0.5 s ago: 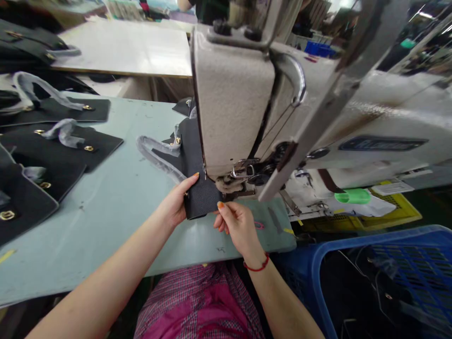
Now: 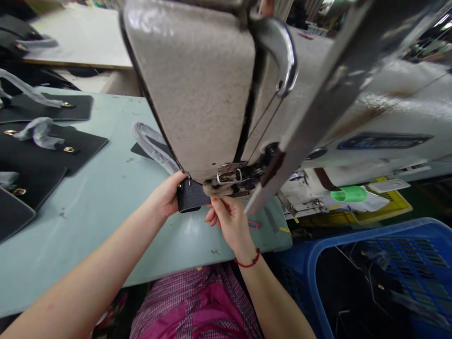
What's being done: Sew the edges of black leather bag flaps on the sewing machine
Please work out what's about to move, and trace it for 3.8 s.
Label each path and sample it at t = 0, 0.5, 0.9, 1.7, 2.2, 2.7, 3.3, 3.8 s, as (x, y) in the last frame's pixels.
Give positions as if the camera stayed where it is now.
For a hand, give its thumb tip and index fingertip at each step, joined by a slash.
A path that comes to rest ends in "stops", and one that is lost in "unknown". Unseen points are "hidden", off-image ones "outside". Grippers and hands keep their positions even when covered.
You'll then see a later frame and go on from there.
black leather bag flap with wrapped handle: (189, 188) (189, 188) (187, 187) (184, 185) (180, 184) (168, 166) (166, 208) (158, 213)
left hand: (194, 170)/(202, 176) (193, 169)/(204, 172) (199, 193)/(198, 191) (197, 192)/(198, 188) (195, 189)/(195, 189) (195, 194)/(193, 196) (211, 213)/(209, 204) (155, 244)/(173, 225)
right hand: (213, 196)/(208, 214) (212, 196)/(207, 213) (211, 198)/(207, 217) (206, 197)/(196, 217) (205, 193)/(194, 213) (207, 194)/(199, 215) (218, 194)/(224, 218) (243, 226)/(241, 218)

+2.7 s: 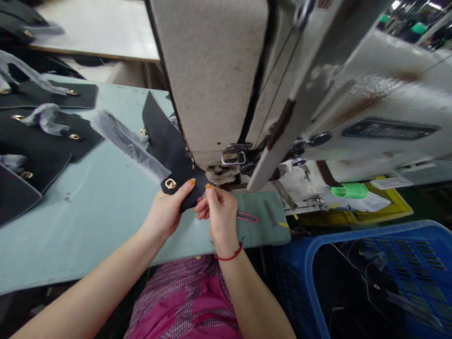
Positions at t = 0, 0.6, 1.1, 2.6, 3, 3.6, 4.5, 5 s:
black leather bag flap with wrapped handle: (172, 155) (169, 196) (160, 200) (160, 200) (160, 200) (146, 202) (139, 211) (142, 202)
left hand: (197, 183)/(195, 185) (212, 202)/(210, 194) (158, 224)/(176, 208) unknown
right hand: (209, 184)/(200, 204) (220, 184)/(224, 207) (243, 218)/(241, 211) (247, 216)/(249, 208) (228, 207)/(228, 196) (216, 197)/(218, 213) (217, 193)/(225, 211) (217, 211)/(210, 219)

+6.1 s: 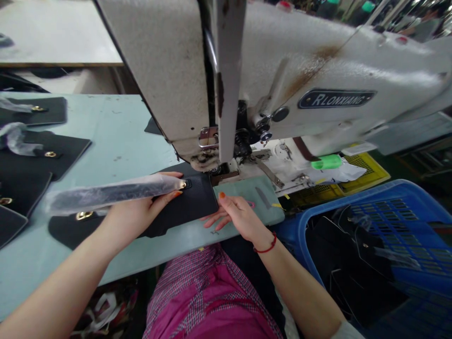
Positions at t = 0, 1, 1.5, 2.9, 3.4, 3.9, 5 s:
black leather bag flap with wrapped handle: (138, 207) (139, 206) (139, 207) (128, 207) (134, 201) (159, 196) (148, 198)
right hand: (219, 193)/(216, 214) (215, 194)/(212, 216) (208, 201)/(208, 220) (207, 193)/(203, 216) (205, 183)/(201, 205) (203, 174)/(200, 195) (207, 182)/(206, 194)

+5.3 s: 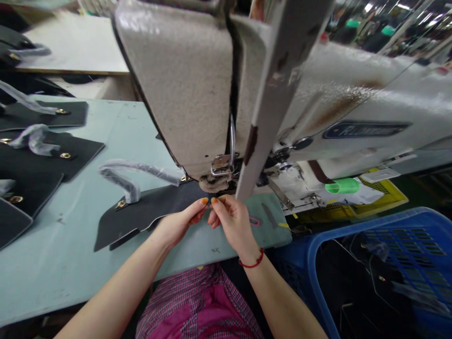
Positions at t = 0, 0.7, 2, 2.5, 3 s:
black leather bag flap with wrapped handle: (152, 212) (147, 209) (158, 248) (150, 253) (175, 271)
left hand: (205, 201)/(204, 212) (205, 192)/(201, 203) (205, 201)/(216, 207) unknown
right hand: (213, 198)/(211, 210) (212, 197)/(207, 208) (220, 212)/(209, 209) (197, 200)/(189, 207) (203, 203)/(210, 222)

